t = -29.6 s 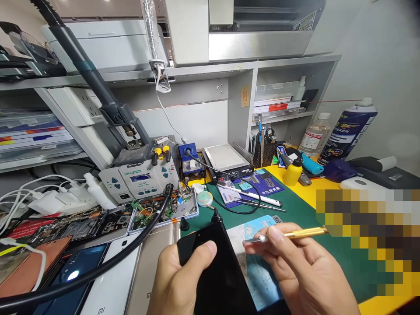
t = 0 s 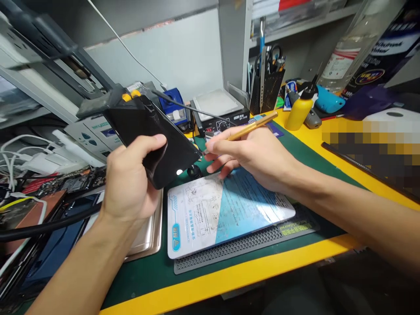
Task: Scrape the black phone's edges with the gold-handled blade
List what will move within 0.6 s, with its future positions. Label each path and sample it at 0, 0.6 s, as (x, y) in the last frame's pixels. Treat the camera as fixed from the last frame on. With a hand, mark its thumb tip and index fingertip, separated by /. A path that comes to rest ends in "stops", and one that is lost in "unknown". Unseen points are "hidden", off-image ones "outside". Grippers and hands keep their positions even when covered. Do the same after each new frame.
black smartphone: (152, 140) (109, 162)
gold-handled blade knife: (241, 133) (239, 121)
left hand: (165, 136)/(161, 138) (133, 156)/(128, 190)
right hand: (208, 150)/(209, 151) (210, 138)/(208, 143)

